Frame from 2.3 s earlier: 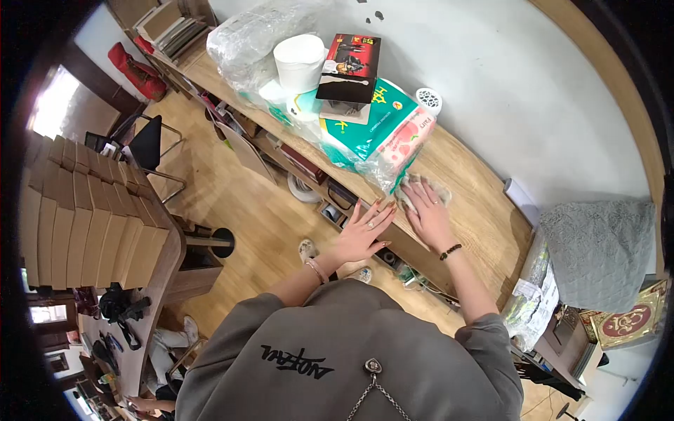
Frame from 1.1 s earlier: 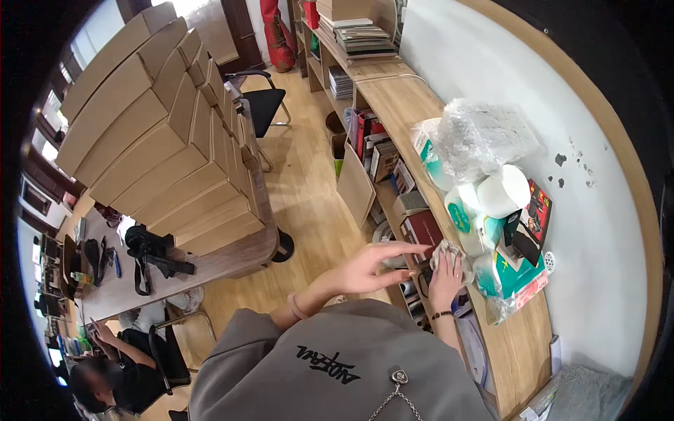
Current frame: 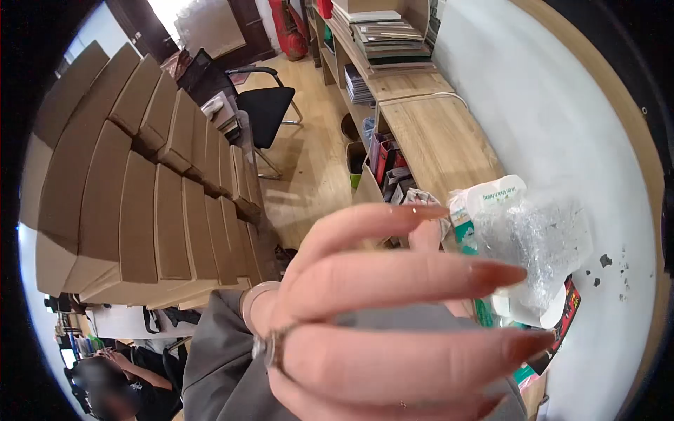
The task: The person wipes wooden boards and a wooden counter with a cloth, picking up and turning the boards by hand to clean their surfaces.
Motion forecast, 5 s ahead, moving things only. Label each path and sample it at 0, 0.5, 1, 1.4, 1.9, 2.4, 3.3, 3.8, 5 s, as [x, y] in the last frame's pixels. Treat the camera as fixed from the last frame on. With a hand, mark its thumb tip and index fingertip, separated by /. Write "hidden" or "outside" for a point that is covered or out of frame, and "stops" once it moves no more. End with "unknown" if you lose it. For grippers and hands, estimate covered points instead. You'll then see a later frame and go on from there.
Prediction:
small grey rag: [421, 199] [409, 169] [458, 136] [483, 143] [464, 108] [442, 78] [434, 79] [480, 130] [421, 116]
left hand: [478, 412]/[518, 415] [497, 215]/[505, 109] [372, 1]/outside outside [394, 63]/[404, 55] [389, 108]/[394, 84] [388, 104]/[386, 82] [392, 113]/[393, 88] [392, 109]/[394, 88]
right hand: [412, 215]/[412, 199] [398, 181]/[396, 163] [445, 145]/[456, 130] [472, 136]/[484, 132] [446, 107]/[455, 99] [432, 82]/[438, 73] [418, 86]/[423, 76] [468, 132]/[479, 124] [411, 123]/[415, 109]

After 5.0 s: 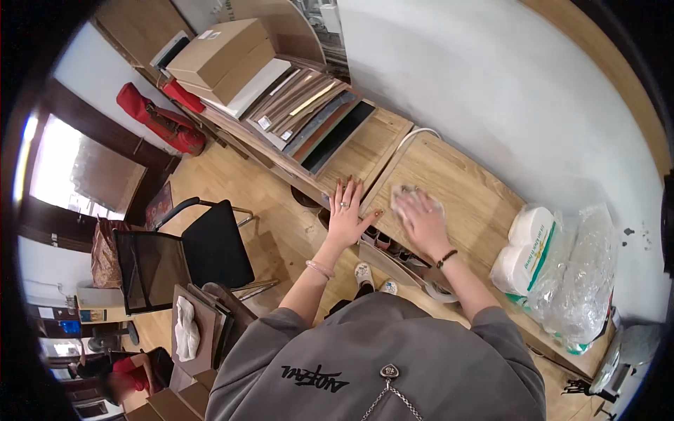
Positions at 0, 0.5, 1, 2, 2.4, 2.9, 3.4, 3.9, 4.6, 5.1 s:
small grey rag: [413, 201] [375, 170] [372, 147] [393, 130] [402, 123] [464, 152] [485, 212] [451, 234] [413, 219] [391, 215]
left hand: [374, 212]/[358, 182] [356, 220]/[336, 191] [352, 221]/[327, 196] [326, 189]/[327, 196] [328, 190]/[330, 194] [330, 189]/[332, 195] [327, 189]/[330, 193] [329, 190]/[328, 195] [302, 200]/[330, 195] [232, 153]/[258, 156]
right hand: [407, 218]/[401, 196] [369, 188]/[364, 169] [360, 164]/[356, 150] [380, 140]/[382, 126] [389, 139]/[390, 124] [454, 157]/[464, 140] [470, 217]/[485, 202] [438, 246]/[449, 227] [394, 215]/[409, 199] [374, 195]/[389, 190]

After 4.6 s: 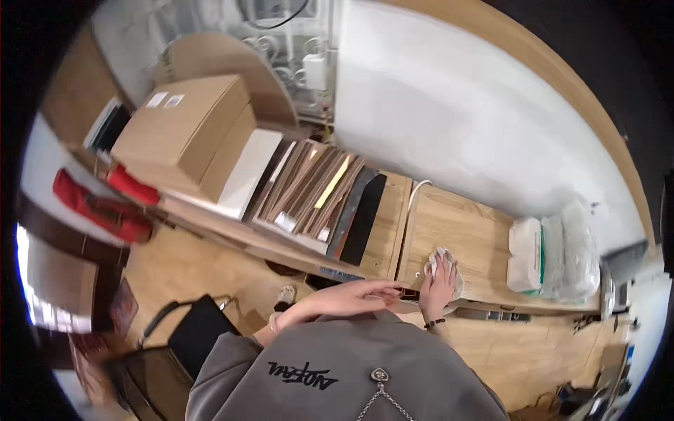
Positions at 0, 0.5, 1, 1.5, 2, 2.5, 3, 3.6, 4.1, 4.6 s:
small grey rag: [442, 269] [420, 272] [329, 340] outside stops
left hand: [387, 304]/[401, 286] [286, 281]/[319, 274] [301, 287]/[333, 287] [288, 403]/[308, 408] [269, 412]/[285, 415] outside outside outside outside outside
right hand: [431, 274]/[440, 256] [404, 262]/[417, 252] [348, 356]/[348, 344] outside outside outside outside outside outside outside

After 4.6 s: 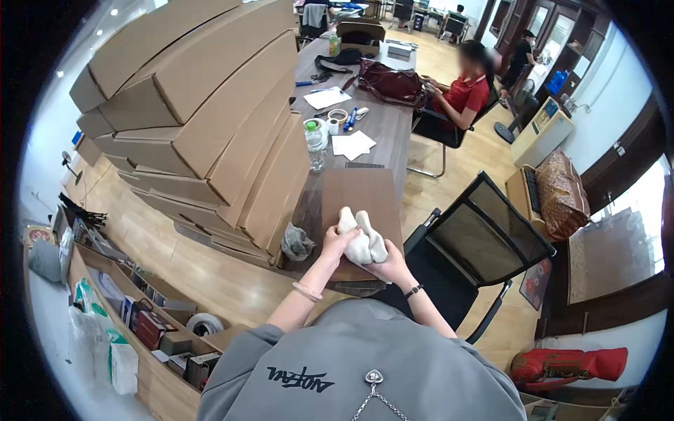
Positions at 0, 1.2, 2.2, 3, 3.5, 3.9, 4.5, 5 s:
white cloth: [361, 238] [367, 246] [365, 256] [362, 235] [367, 206] [358, 231] [377, 201] [390, 231]
left hand: [355, 225]/[347, 221] [345, 251]/[339, 237] [329, 245]/[327, 236] [341, 273]/[343, 246] outside/[287, 398] outside [329, 339]/[305, 233] [353, 276]/[324, 235]

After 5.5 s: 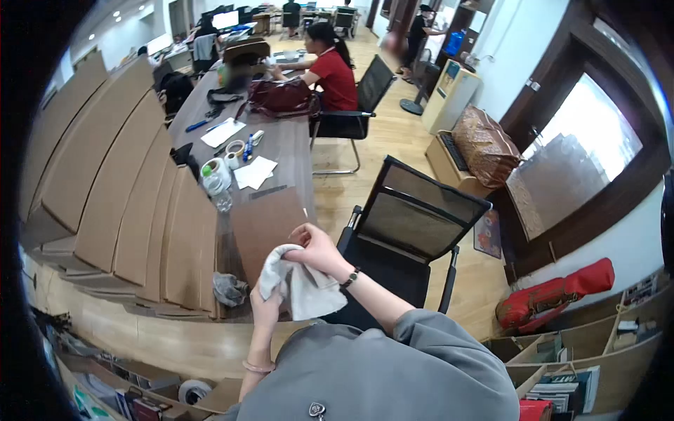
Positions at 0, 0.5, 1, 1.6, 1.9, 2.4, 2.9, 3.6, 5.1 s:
white cloth: [300, 284] [298, 250] [303, 223] [286, 233] [265, 241] [262, 203] [245, 209] [293, 227] [303, 236]
wooden board with brown and pale faces: [271, 237] [275, 244] [277, 249] [272, 250] [275, 251] [271, 253] [274, 251] [273, 252] [266, 248]
left hand: [281, 286]/[275, 275] [290, 298]/[258, 270] [298, 320]/[253, 280] [297, 317]/[247, 279] [294, 318]/[244, 282] [295, 319]/[247, 279] [297, 318]/[247, 279] [295, 318]/[248, 279] [297, 309]/[265, 277]
right hand: [285, 254]/[291, 240] [294, 275]/[294, 252] [283, 247]/[293, 219] [278, 255]/[277, 223] [281, 259]/[266, 233] [258, 231]/[253, 208] [250, 228]/[240, 208] [295, 260]/[282, 233] [295, 249]/[300, 246]

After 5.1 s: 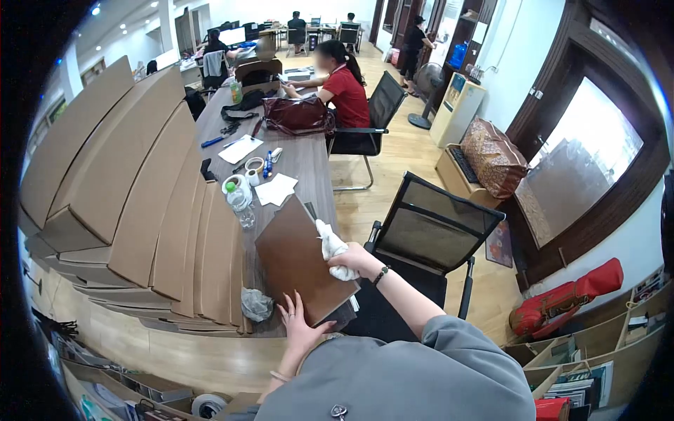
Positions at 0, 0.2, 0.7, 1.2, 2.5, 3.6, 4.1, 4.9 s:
white cloth: [335, 250] [319, 254] [332, 240] [349, 259] [285, 311] [280, 276] [330, 248] [374, 260]
wooden board with brown and pale faces: [298, 263] [291, 264] [299, 273] [262, 304] [308, 279] [311, 287] [311, 285] [281, 329]
left hand: [328, 321]/[296, 292] [317, 319]/[300, 290] [299, 330]/[290, 294] [270, 373]/[245, 355] [271, 314]/[272, 303] [256, 314]/[274, 302] [270, 309]/[278, 304] [279, 363]/[266, 350]
right hand: [327, 263]/[331, 260] [314, 265]/[321, 261] [325, 248]/[317, 241] [346, 262]/[345, 258] [306, 323]/[286, 302] [300, 286]/[284, 276] [342, 266]/[331, 248] [364, 237]/[357, 237]

